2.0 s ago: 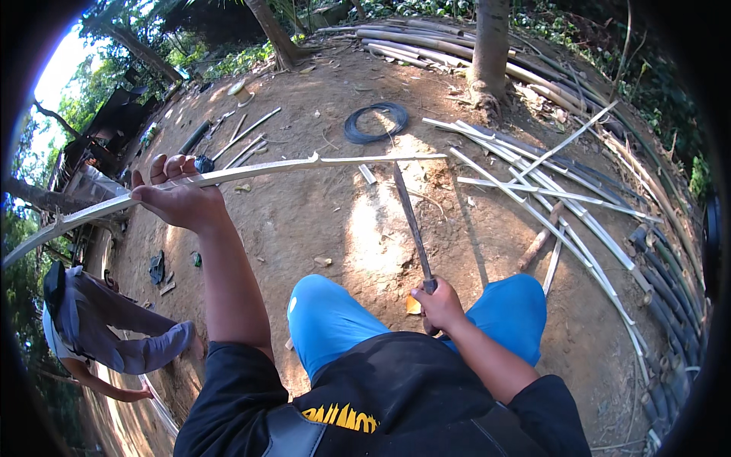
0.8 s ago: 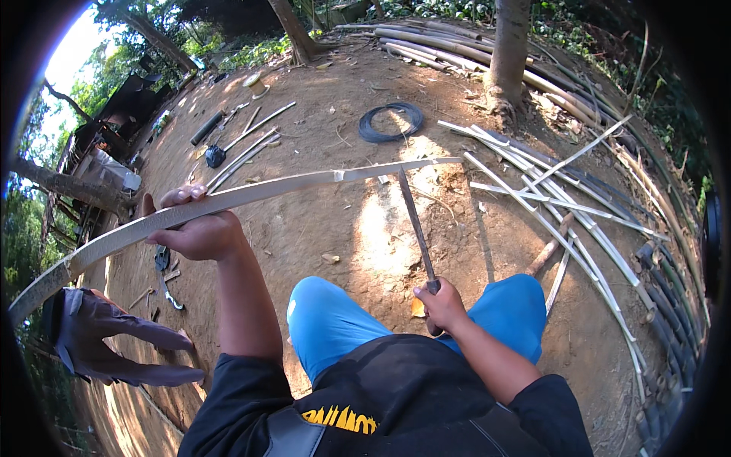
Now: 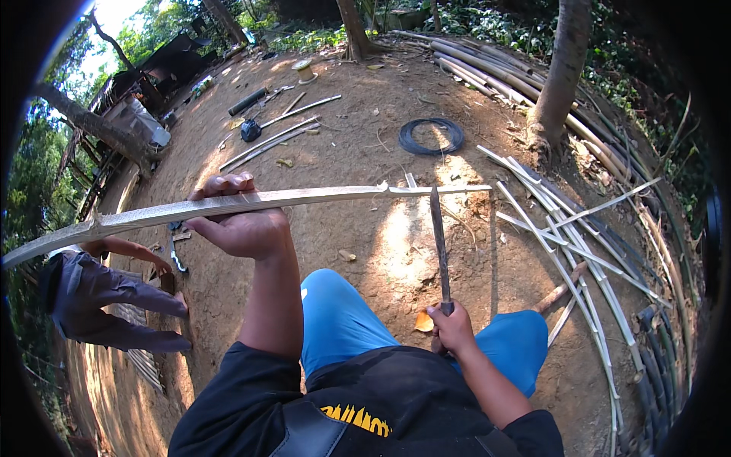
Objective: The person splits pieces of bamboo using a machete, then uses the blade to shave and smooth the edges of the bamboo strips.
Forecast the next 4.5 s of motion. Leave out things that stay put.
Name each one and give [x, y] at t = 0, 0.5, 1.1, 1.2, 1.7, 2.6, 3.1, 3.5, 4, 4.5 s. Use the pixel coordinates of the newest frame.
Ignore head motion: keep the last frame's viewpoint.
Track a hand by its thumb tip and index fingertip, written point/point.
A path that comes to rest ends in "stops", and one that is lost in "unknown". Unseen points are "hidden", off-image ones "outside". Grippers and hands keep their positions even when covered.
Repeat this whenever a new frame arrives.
long split bamboo strip: [234, 205] [237, 206] [262, 154] [277, 138] [345, 75] [236, 110] [222, 142] [206, 159] [183, 184] [212, 206]
machete with wooden handle: [442, 263] [445, 264] [439, 268] [446, 271] [458, 273] [452, 271] [443, 272] [443, 272] [453, 279] [450, 283]
left hand: [185, 227]/[200, 191] [185, 232]/[201, 191] [107, 155]/[130, 131] unknown
right hand: [429, 309]/[436, 313] [429, 310]/[436, 313] [424, 307]/[433, 312] [429, 307]/[439, 313] [438, 312]/[444, 318] [441, 315]/[446, 320] [433, 318]/[440, 321] [433, 318]/[441, 321] [442, 324]/[448, 327] [439, 322]/[447, 326]

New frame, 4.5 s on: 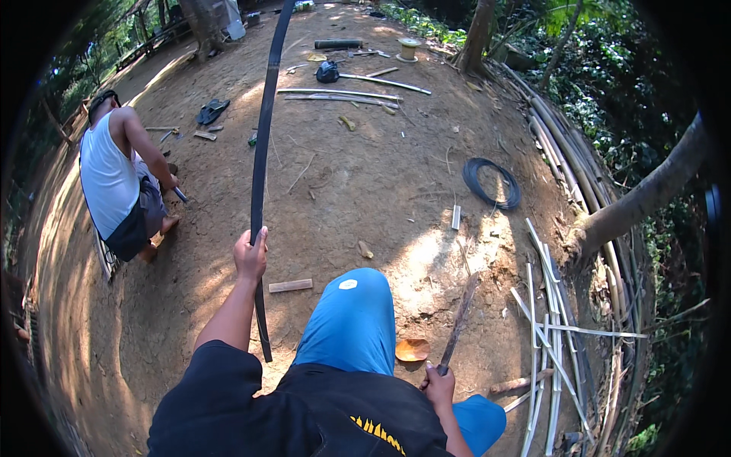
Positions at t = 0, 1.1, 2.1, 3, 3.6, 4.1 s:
long split bamboo strip: [264, 128] [292, 111] [248, 152] stops
machete with wooden handle: [455, 336] [452, 331] [452, 340] [472, 444] [511, 365] [462, 367]
left hand: [265, 228]/[263, 243] [282, 180]/[259, 174] [321, 308]/[313, 304] [327, 239]/[320, 237] [454, 359]/[452, 351] [427, 352]/[425, 347]
right hand: [427, 365]/[431, 371] [425, 370]/[430, 376] [428, 365]/[432, 370] [448, 445]/[446, 451] [491, 386]/[498, 385] [454, 392]/[462, 387]

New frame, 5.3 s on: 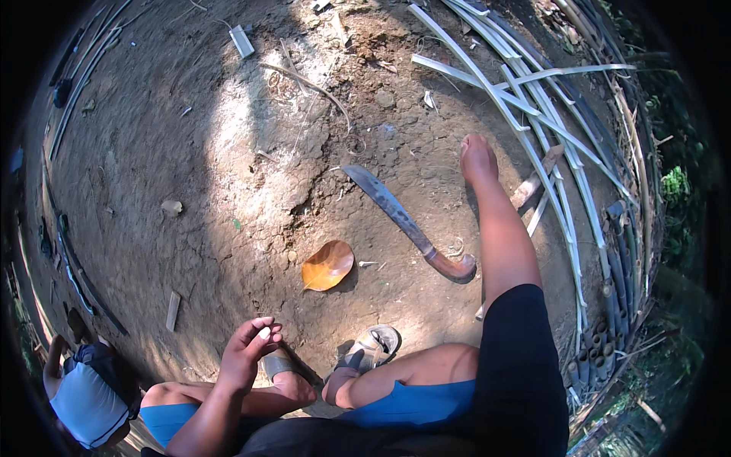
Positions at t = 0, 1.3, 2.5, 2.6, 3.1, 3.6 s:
left hand: [265, 331]/[271, 320] [331, 323]/[331, 302] [358, 330]/[355, 295] [372, 314]/[365, 288] [333, 333]/[317, 315] [396, 418]/[366, 369]
right hand: [465, 144]/[469, 142] [420, 210]/[426, 208] [461, 198]/[470, 186] [492, 241]/[499, 234] [468, 333]/[476, 323] [419, 433]/[422, 429]

